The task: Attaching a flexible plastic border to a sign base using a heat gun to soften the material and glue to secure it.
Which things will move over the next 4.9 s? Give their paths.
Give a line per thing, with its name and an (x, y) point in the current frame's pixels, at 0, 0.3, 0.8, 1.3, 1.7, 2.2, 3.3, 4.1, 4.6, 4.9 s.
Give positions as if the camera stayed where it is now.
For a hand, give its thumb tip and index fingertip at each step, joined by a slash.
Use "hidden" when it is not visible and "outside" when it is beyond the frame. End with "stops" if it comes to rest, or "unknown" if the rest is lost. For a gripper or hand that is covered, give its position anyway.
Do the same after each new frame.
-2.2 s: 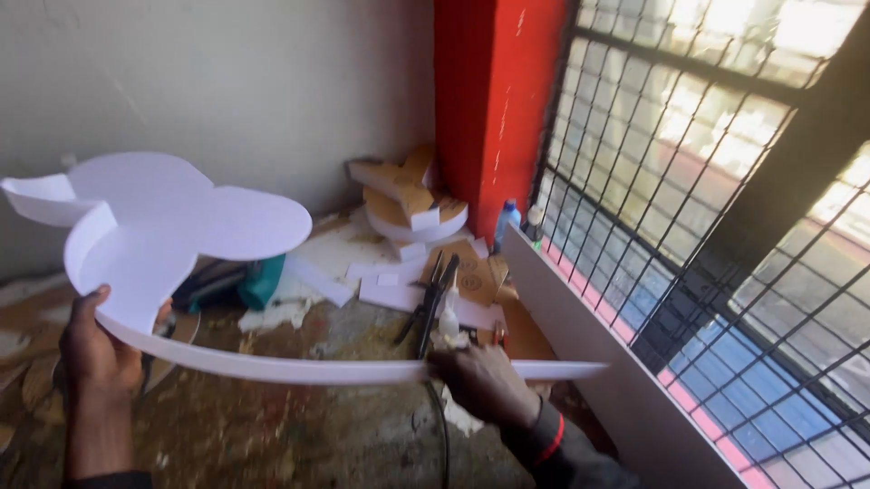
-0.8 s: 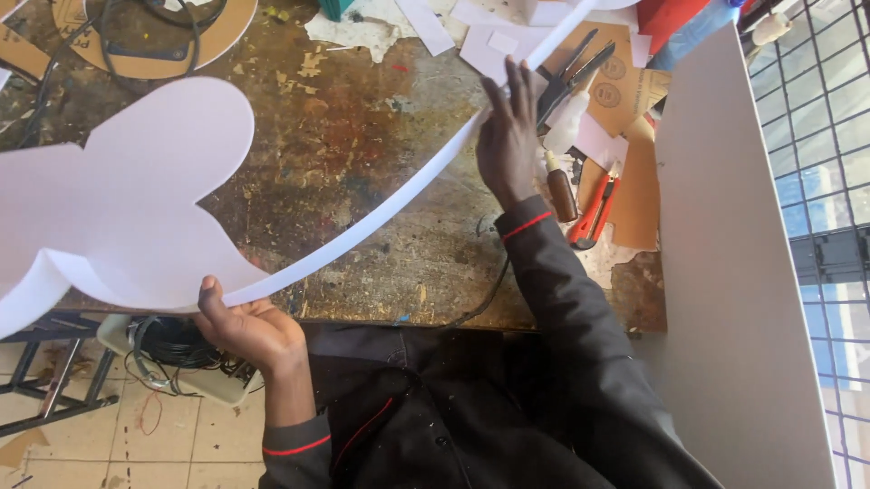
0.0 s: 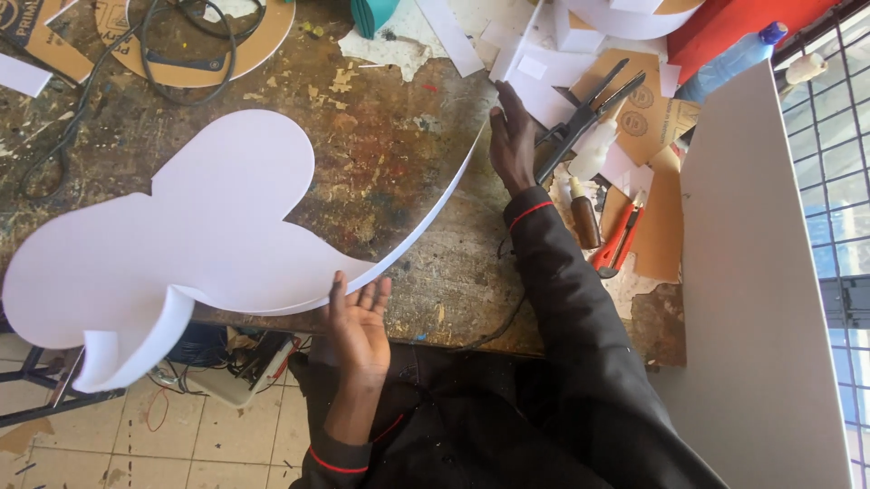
white sign base with attached border strip: (197, 244) (231, 255) (241, 239) (242, 238) (261, 218) (270, 207) (270, 207) (270, 207) (248, 203) (230, 212)
teal heat gun: (372, 14) (372, 14) (372, 14) (372, 14) (372, 14) (372, 14) outside (503, 242) (429, 334) (416, 320)
left hand: (340, 281)/(339, 271) (388, 258)/(393, 251) (424, 246)/(438, 242) (372, 248)/(362, 252) (392, 228)/(384, 222) (392, 71)/(367, 27) (338, 34)/outside (366, 349)/(362, 339) (272, 309)/(268, 310) (276, 309)/(265, 324)
right hand: (494, 108)/(496, 82) (476, 121)/(505, 94) (438, 142)/(463, 114) (453, 175)/(468, 149) (451, 158)/(468, 130) (443, 104)/(441, 82) (462, 82)/(464, 52) (479, 329)/(465, 294) (454, 408)/(457, 404) (444, 392)/(447, 396)

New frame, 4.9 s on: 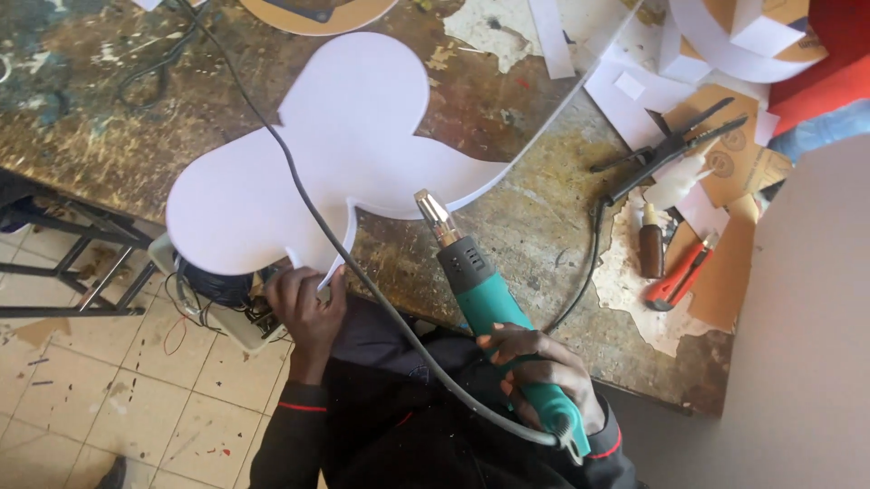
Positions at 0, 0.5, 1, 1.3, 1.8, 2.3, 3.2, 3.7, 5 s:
white sign base with attached border strip: (319, 163) (300, 172) (292, 178) stops
teal heat gun: (492, 306) (483, 327) (482, 312) (467, 319) (465, 308) (467, 307) (451, 312) (453, 312) (465, 305)
small brown glue bottle: (651, 247) (651, 247) (651, 247) (651, 247) (651, 247) (651, 247) (651, 247) (651, 247) (659, 231)
left hand: (337, 266)/(324, 277) (323, 269)/(317, 278) (426, 330)/(419, 319) (511, 352)/(507, 310) (514, 338)/(509, 305) (510, 334)/(508, 301) (501, 336)/(495, 301) (503, 334)/(497, 300) (540, 338)/(543, 308)
right hand: (506, 381)/(509, 385) (503, 404)/(503, 404) (501, 344)/(512, 320) (507, 358)/(518, 335) (507, 345)/(510, 327) (505, 345)/(508, 326) (491, 345)/(492, 326) (488, 320)/(492, 307) (655, 245)/(670, 233)

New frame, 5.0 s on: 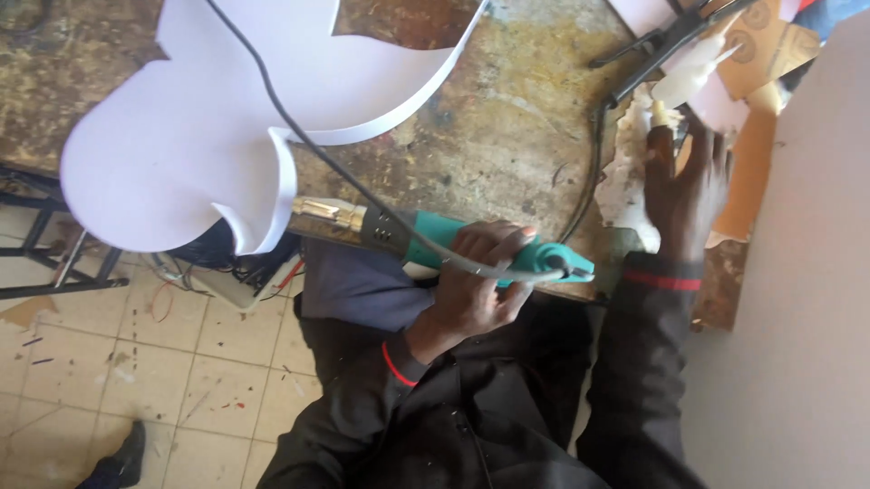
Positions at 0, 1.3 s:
teal heat gun: (442, 242) (423, 245)
right hand: (656, 151)/(674, 135) (512, 275)/(512, 263)

